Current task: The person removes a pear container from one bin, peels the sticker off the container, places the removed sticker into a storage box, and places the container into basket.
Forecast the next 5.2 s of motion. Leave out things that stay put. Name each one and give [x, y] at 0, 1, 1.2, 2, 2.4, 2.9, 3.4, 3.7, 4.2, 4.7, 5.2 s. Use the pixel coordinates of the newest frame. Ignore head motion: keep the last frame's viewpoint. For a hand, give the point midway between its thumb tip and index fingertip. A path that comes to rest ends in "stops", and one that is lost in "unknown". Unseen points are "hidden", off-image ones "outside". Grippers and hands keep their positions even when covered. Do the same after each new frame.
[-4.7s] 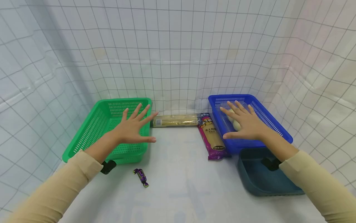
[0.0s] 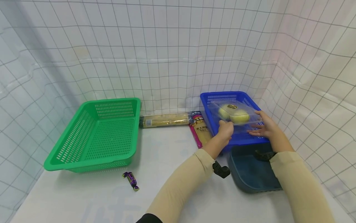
clear plastic container of pears: [234, 115] [239, 112] [239, 113] [223, 120] [212, 122] [201, 125] [188, 132] [182, 137] [177, 145] [174, 152] [172, 155]
black and yellow sticker: [232, 107] [239, 101] [237, 102] [221, 109] [209, 111] [198, 114] [186, 123] [178, 129] [175, 139] [172, 146] [171, 149]
left hand: [224, 123] [206, 107] [198, 103] [186, 107] [173, 112] [160, 119] [148, 134] [141, 146] [138, 159] [139, 166] [138, 169]
right hand: [252, 114] [261, 110] [263, 110] [246, 114] [234, 113] [223, 113] [210, 117] [205, 121] [197, 128] [192, 133] [190, 137]

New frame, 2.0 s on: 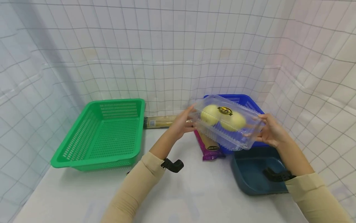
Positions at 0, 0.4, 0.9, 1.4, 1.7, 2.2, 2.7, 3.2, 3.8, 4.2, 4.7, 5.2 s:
clear plastic container of pears: [226, 122] [215, 124] [204, 126] [192, 133] [185, 137] [181, 145] [178, 152] [175, 155] stops
black and yellow sticker: [225, 111] [212, 113] [201, 115] [189, 124] [182, 130] [178, 139] [176, 146] [174, 149] stops
left hand: [190, 108] [177, 113] [164, 119] [152, 134] [145, 145] [142, 158] [142, 165] [142, 168] [142, 169] [142, 170] stops
right hand: [249, 116] [237, 115] [226, 115] [213, 119] [208, 122] [200, 130] [195, 134] [192, 139] [193, 140] [195, 138] [186, 142] [178, 149]

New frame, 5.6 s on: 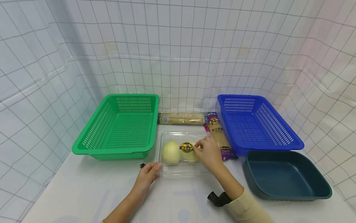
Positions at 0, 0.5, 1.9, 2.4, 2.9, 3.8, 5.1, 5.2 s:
black and yellow sticker: [186, 147] [186, 147] [196, 145] [212, 144] [231, 146] [259, 156] [264, 170] [264, 171]
right hand: [189, 148] [189, 148] [198, 148] [215, 147] [233, 149] [261, 158] unknown

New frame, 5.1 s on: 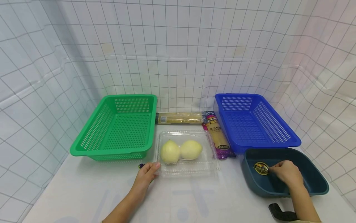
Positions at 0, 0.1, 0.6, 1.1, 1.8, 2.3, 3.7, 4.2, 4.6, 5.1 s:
left hand: [154, 166] [154, 166] [154, 166] [154, 166] [154, 166] [154, 166] [153, 164] [154, 164] [153, 163] [151, 158]

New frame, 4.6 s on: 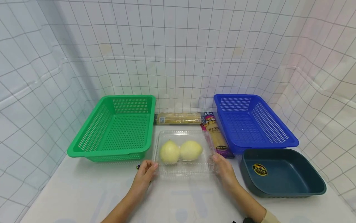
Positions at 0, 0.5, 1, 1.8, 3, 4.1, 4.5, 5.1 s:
clear plastic container of pears: [184, 152] [184, 151] [187, 143] [189, 152] [189, 167] [188, 152] [181, 150] [164, 138]
left hand: [151, 164] [150, 159] [149, 152] [145, 144] [152, 144] [156, 145] [150, 143] [132, 131]
right hand: [209, 156] [209, 155] [216, 147] [217, 132] [204, 153] [204, 145] [197, 141] [182, 131]

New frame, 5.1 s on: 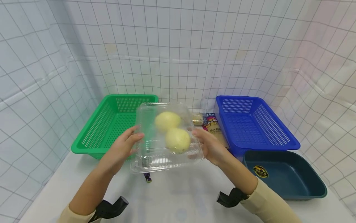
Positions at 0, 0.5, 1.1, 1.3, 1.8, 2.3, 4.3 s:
clear plastic container of pears: [166, 138] [150, 131] [129, 123] [122, 120] [116, 114] [117, 118] [124, 129]
left hand: [135, 130] [120, 123] [102, 114] [98, 110] [89, 104] [92, 111] [100, 125]
right hand: [185, 130] [171, 124] [152, 116] [146, 113] [135, 107] [132, 113] [135, 127]

